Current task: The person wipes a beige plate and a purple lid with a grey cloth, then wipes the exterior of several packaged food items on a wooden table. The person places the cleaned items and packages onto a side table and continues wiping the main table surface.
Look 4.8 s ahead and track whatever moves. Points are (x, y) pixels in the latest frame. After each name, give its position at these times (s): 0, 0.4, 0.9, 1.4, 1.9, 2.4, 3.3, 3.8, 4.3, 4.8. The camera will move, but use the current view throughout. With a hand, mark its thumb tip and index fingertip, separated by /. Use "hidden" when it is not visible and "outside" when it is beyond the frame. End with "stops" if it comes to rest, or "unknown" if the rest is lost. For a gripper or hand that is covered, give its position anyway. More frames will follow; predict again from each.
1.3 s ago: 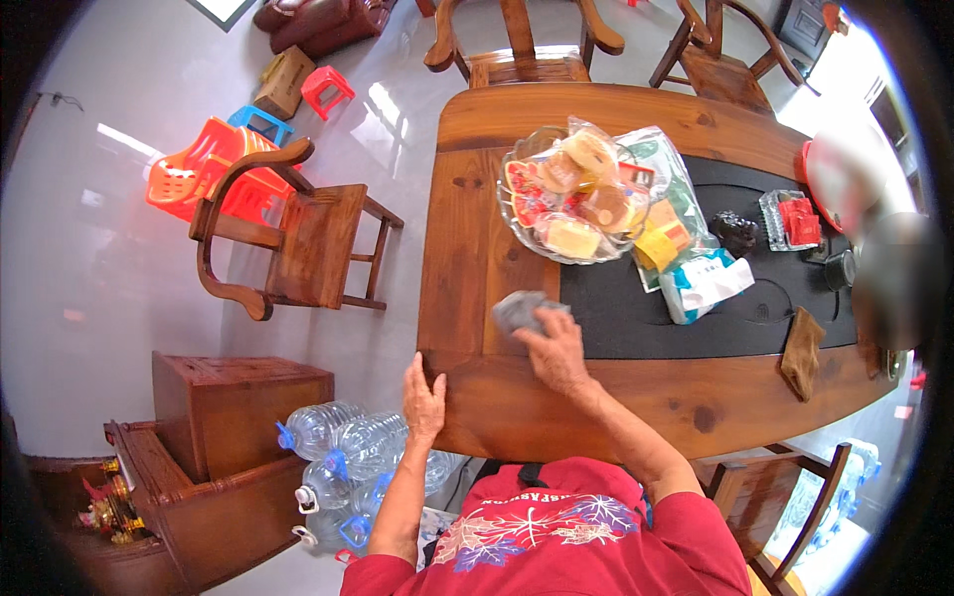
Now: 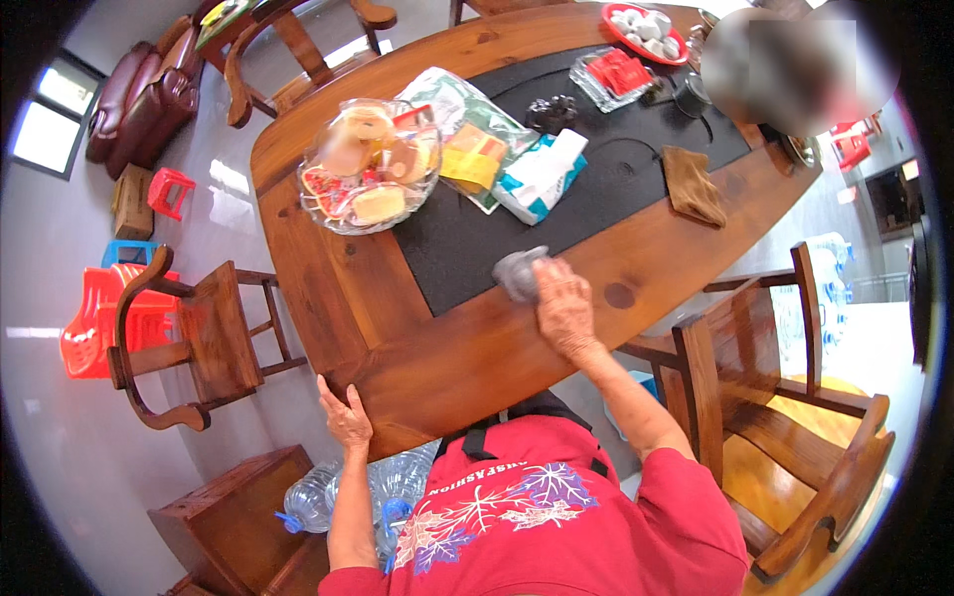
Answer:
grey cloth: (520, 273) (663, 266) (496, 359) (345, 330) (343, 409) (317, 254) (533, 382) (397, 446) (385, 414) (454, 373)
left hand: (350, 387)/(319, 376) (348, 383)/(316, 372) (353, 386)/(321, 376) (360, 394)/(326, 379) (330, 380)/(339, 372) (348, 342)/(325, 311) (346, 345)/(332, 308) (355, 346)/(345, 304) (355, 344)/(344, 303) (358, 362)/(348, 315)
right hand: (547, 299)/(541, 264) (660, 295)/(674, 266) (506, 385)/(499, 358) (362, 343)/(342, 324) (361, 416)/(341, 403) (332, 269)/(329, 244) (513, 391)/(549, 392) (384, 445)/(400, 445) (378, 420)/(402, 415) (457, 384)/(477, 365)

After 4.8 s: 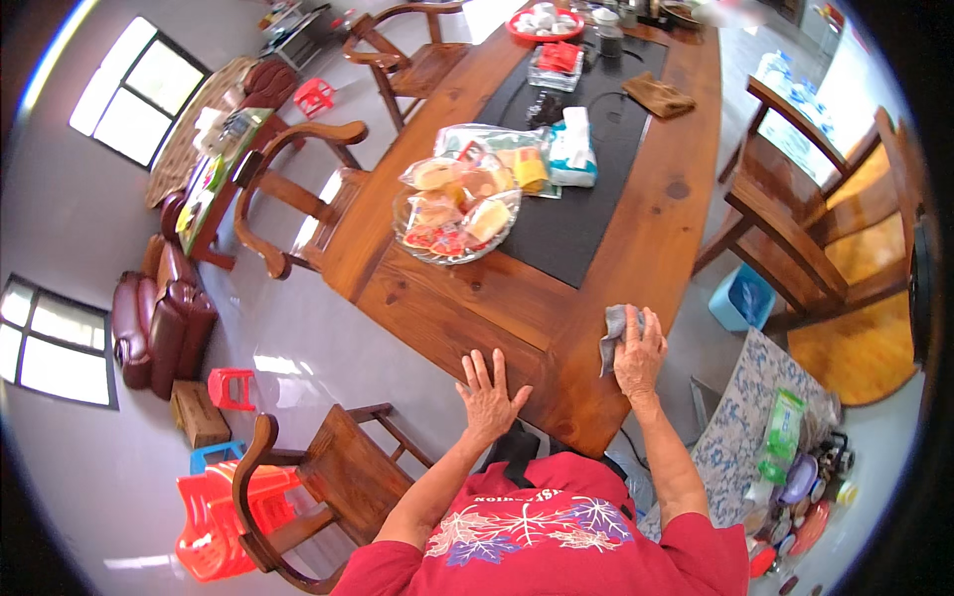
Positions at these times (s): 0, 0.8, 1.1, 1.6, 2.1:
grey cloth: (616, 334) (429, 307) (369, 288) (380, 209) (381, 183)
left hand: (529, 390)/(498, 352) (423, 384)/(417, 361) (378, 384)/(378, 374) (357, 365)/(357, 356) (326, 330)/(327, 322)
right hand: (623, 342)/(629, 311) (432, 320)/(428, 286) (375, 300)/(365, 273) (382, 217)/(377, 192) (384, 191)/(377, 174)

